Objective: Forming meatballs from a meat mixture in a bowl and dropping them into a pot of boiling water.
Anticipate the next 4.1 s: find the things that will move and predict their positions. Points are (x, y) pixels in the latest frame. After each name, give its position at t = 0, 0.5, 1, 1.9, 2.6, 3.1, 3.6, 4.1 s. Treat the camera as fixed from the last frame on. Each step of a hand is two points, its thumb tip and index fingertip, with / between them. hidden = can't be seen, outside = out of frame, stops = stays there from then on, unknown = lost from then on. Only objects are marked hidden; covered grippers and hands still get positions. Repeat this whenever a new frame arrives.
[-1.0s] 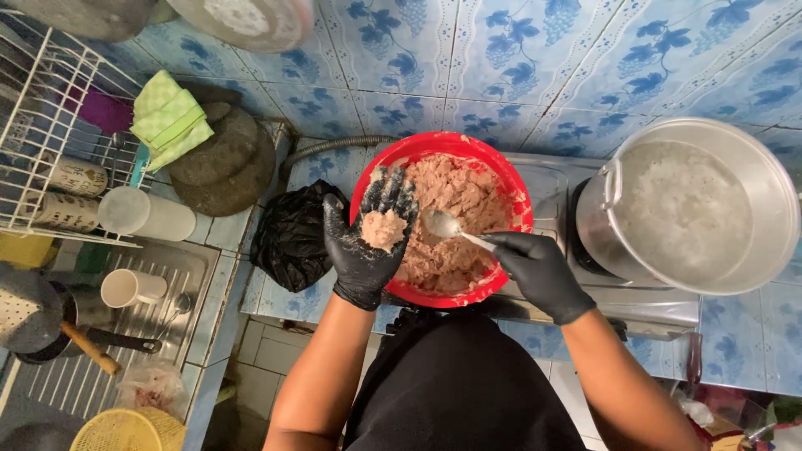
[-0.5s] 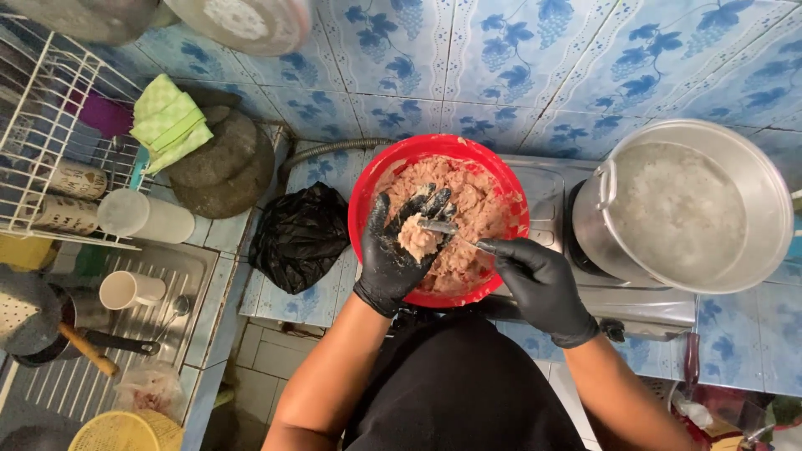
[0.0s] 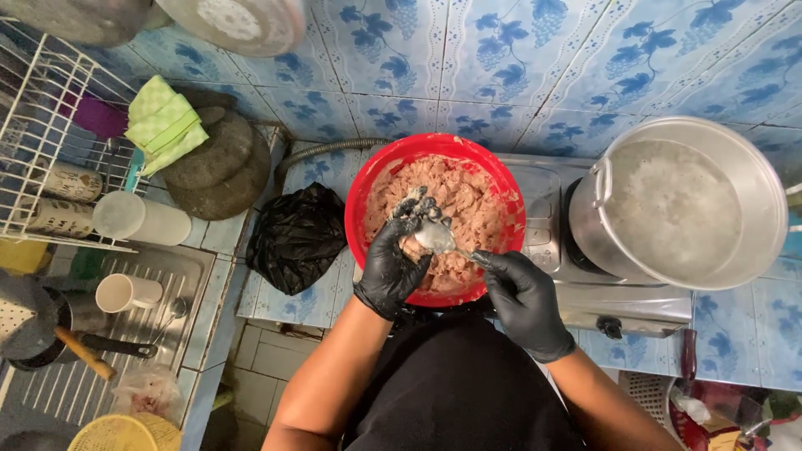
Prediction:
metal spoon: (459, 248) (481, 246) (480, 243) (494, 257) (468, 275) (476, 261) (457, 283) (478, 266)
lump of pink meat mixture: (417, 243) (416, 234) (422, 245) (431, 247) (435, 272) (431, 263) (432, 259) (440, 259)
left hand: (408, 208)/(426, 199) (380, 182)/(416, 176) (373, 209)/(424, 179) (426, 219)/(433, 213) (396, 206)/(465, 197) (406, 197)/(450, 189) (389, 203)/(446, 191) (430, 216)/(459, 217)
right hand: (486, 272)/(476, 255) (513, 282)/(498, 259) (515, 283)/(500, 256) (530, 294)/(516, 269) (503, 301)/(488, 287) (517, 288)/(505, 277) (495, 305)/(478, 291) (515, 296)/(498, 274)

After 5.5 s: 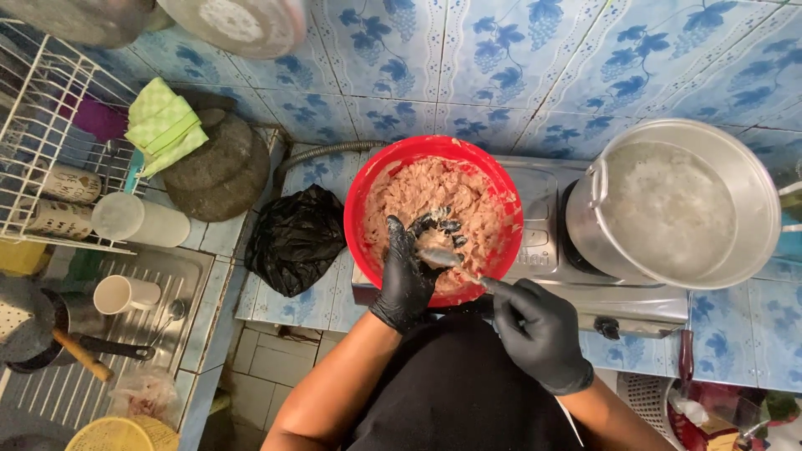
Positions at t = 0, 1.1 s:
left hand: (391, 218)/(445, 206) (383, 216)/(440, 189)

